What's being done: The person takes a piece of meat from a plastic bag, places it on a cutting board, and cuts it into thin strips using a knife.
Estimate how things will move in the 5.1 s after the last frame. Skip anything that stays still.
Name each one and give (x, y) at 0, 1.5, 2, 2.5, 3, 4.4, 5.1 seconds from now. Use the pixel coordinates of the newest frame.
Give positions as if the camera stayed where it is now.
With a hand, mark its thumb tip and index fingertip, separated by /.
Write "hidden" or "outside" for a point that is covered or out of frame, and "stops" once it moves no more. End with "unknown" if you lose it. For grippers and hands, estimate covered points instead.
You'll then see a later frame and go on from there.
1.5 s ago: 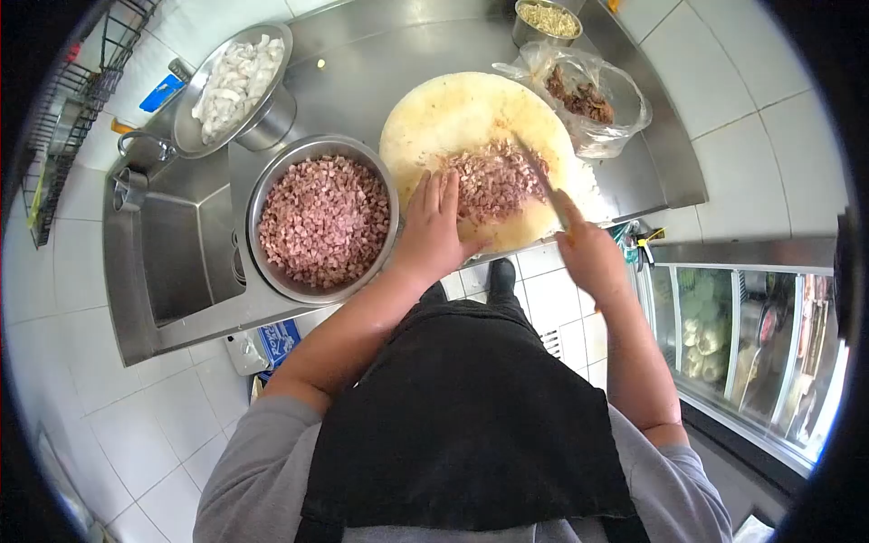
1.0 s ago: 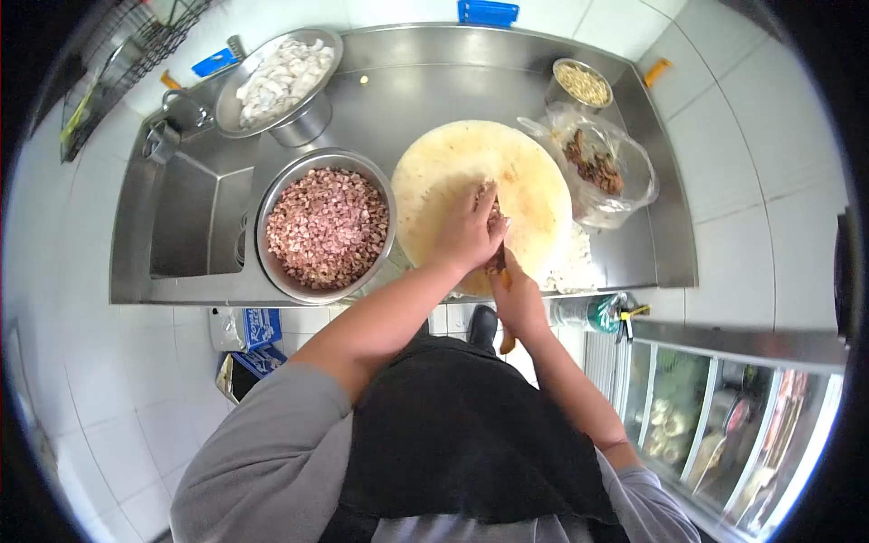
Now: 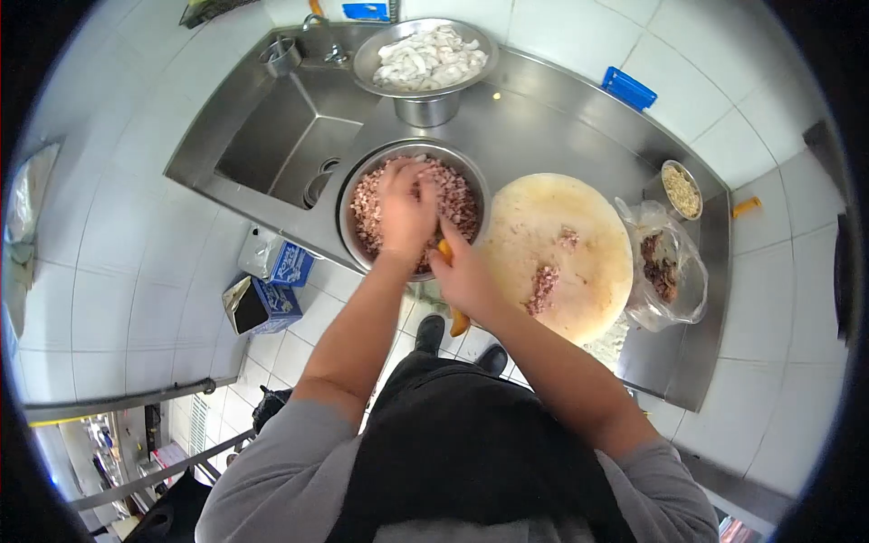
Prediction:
kitchen knife with orange handle: (443, 242) (590, 318) (583, 323) (535, 324) (579, 300) (611, 350) (624, 343)
long piece of cooked meat: hidden hidden hidden hidden hidden (661, 219) (596, 237)
left hand: (425, 179)/(424, 165) (528, 269)/(514, 226) (556, 306)/(542, 257) (534, 271)/(532, 249) (406, 150)/(400, 143) (668, 244)/(672, 222) (624, 236)/(614, 215)
right hand: (431, 251)/(444, 211) (598, 354)/(598, 326) (585, 349)/(588, 321) (526, 342)/(529, 311) (581, 348)/(592, 303) (611, 397)/(615, 369) (623, 380)/(627, 356)

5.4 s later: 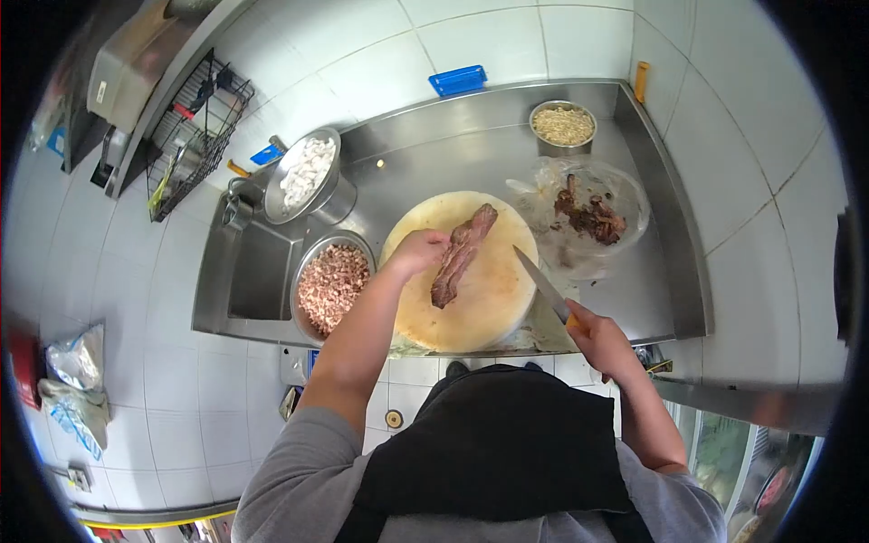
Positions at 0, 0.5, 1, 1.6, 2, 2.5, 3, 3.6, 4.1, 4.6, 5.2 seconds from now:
kitchen knife with orange handle: (551, 295) (532, 302) (491, 326) (471, 316) (476, 319) (467, 307) (519, 343) (528, 342) (541, 328) (549, 317) (552, 315)
long piece of cooked meat: (463, 252) (462, 249) (463, 250) (457, 243) (461, 246) (462, 246) (461, 241) (465, 234) (458, 253) (466, 275) (486, 261)
left hand: (448, 244)/(449, 242) (451, 298)/(441, 282) (451, 313)/(444, 299) (448, 302)/(438, 291) (458, 305)/(446, 294) (456, 305)/(445, 295) (444, 307)/(435, 298) (483, 243)/(464, 220) (449, 255)/(459, 255) (462, 289)/(461, 284) (465, 283)/(467, 262)
right hand: (572, 327)/(569, 300) (555, 339)/(551, 311) (521, 358)/(511, 326) (507, 348)/(483, 314) (511, 352)/(491, 319) (513, 342)/(482, 310) (554, 380)/(538, 344) (559, 380)/(549, 344) (567, 366)/(558, 328) (572, 358)/(565, 317) (569, 359)/(567, 320)

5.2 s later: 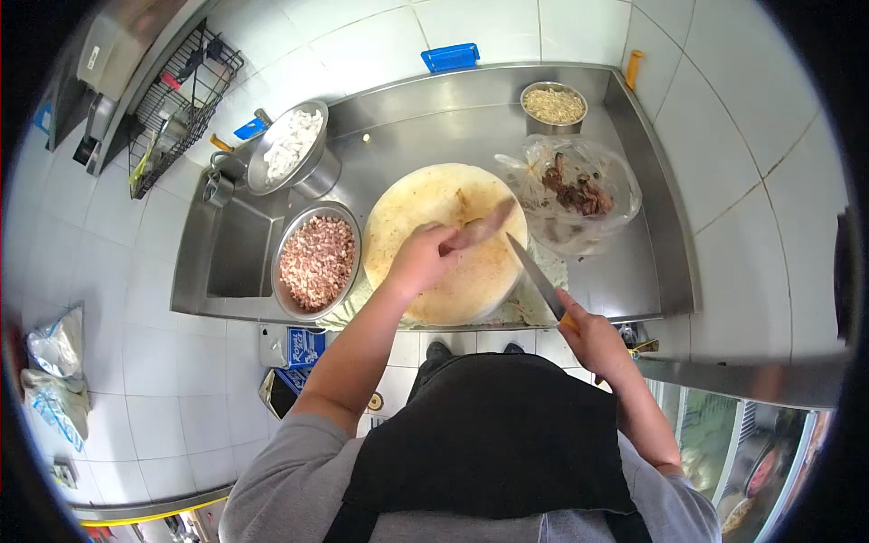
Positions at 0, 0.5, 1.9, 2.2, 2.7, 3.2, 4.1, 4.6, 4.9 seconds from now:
kitchen knife with orange handle: (543, 285) (553, 282) (529, 281) (531, 286) (505, 270) (502, 287) (512, 274) (549, 286) (535, 280)
long piece of cooked meat: (475, 231) (475, 245) (480, 258) (481, 258) (488, 264) (479, 265) (467, 253) (467, 253) (458, 257)
left hand: (454, 252)/(456, 231) (422, 255)/(421, 249) (480, 247)/(477, 235) (483, 244)/(476, 237) (480, 250)/(474, 243) (470, 255)/(466, 248) (511, 160)/(504, 154) (450, 176)/(452, 177) (422, 284)/(417, 271)
right hand: (561, 330)/(558, 290) (566, 325)/(568, 286) (544, 315)/(543, 280) (549, 318)/(546, 285) (510, 289)/(504, 257) (508, 296)/(496, 276) (529, 309)/(528, 271) (558, 328)/(562, 290) (551, 320)/(552, 282)

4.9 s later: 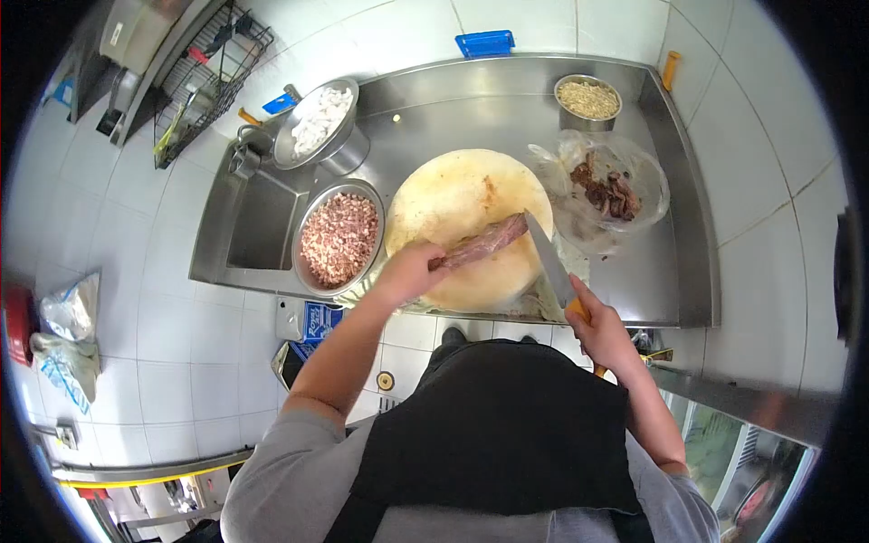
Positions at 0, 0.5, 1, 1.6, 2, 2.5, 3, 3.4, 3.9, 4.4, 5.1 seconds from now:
kitchen knife with orange handle: (557, 276) (555, 267) (565, 283) (554, 280) (534, 296) (504, 275) (519, 281) (517, 277) (513, 273) (509, 268) (509, 275)
long piece of cooked meat: (481, 244) (473, 232) (460, 225) (465, 214) (455, 246) (446, 248) stops
left hand: (443, 269)/(438, 255) (452, 258)/(450, 257) (433, 244)/(428, 238) (470, 225)/(464, 212) (464, 252)/(469, 235) (477, 270)/(475, 252) (483, 267)/(477, 253) (484, 267)/(477, 252) (483, 268)/(477, 253) (483, 266)/(477, 254) (476, 262)/(470, 248)
right hand: (568, 317)/(573, 279) (564, 308)/(569, 269) (573, 327)/(582, 292) (563, 325)/(570, 285) (553, 334)/(548, 296) (541, 322)/(525, 285) (556, 334)/(535, 294) (559, 331)/(538, 292) (562, 319)/(537, 283) (551, 310)/(524, 273) (556, 322)/(530, 284)

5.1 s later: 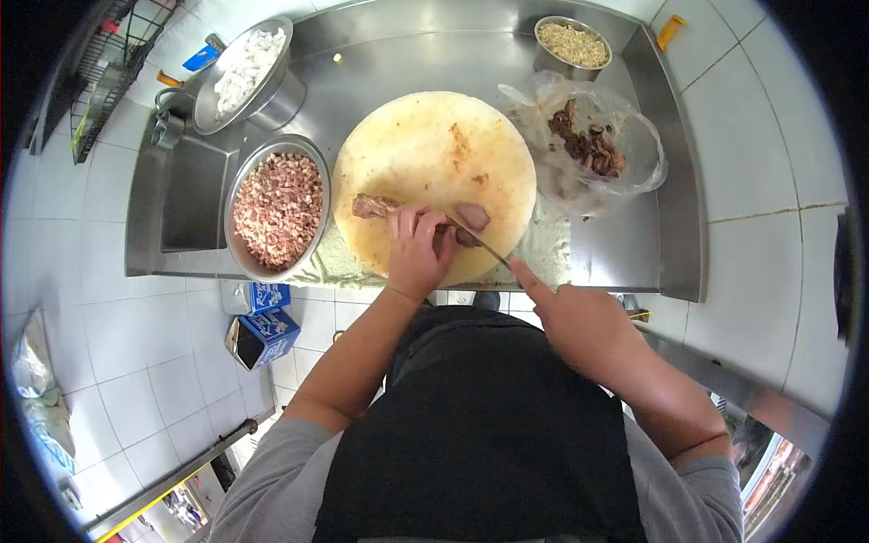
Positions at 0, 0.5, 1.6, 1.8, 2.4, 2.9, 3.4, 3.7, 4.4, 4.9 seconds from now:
kitchen knife with orange handle: (497, 255) (462, 227) (486, 227) (473, 220) (500, 257) (484, 241) (466, 220) (494, 248) (484, 240) (473, 242)
long piece of cooked meat: (414, 217) (414, 218) (410, 205) (410, 204) (413, 208) (412, 209) (410, 206) stops
left hand: (448, 232)/(441, 216) (448, 232)/(443, 216) (442, 212)/(433, 195) (442, 211)/(433, 194) (421, 221)/(424, 196) stops
right hand: (556, 312)/(523, 266) (512, 275)/(482, 230) (541, 273)/(507, 232) (520, 263)/(489, 224) (516, 292)/(505, 243) (518, 295)/(500, 240) (512, 275)/(489, 227) (525, 286)/(505, 239) (512, 274)/(493, 230) (495, 274)/(476, 228)

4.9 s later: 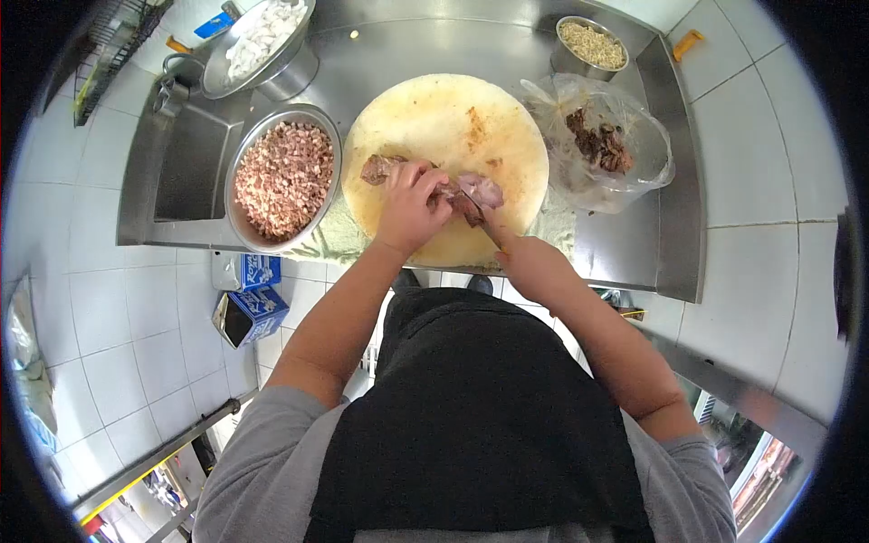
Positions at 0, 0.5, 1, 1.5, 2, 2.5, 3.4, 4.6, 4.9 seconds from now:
kitchen knife with orange handle: (485, 224) (493, 226) (461, 191) (474, 206) (477, 208) (497, 229) (484, 213) (499, 217) (484, 210)
right hand: (504, 257)/(488, 210) (523, 272)/(511, 219) (495, 228)/(472, 181) (504, 240)/(486, 190) (510, 242)/(486, 194) (528, 270)/(505, 223) (517, 256)/(502, 208) (526, 246)/(502, 203) (511, 243)/(488, 197)

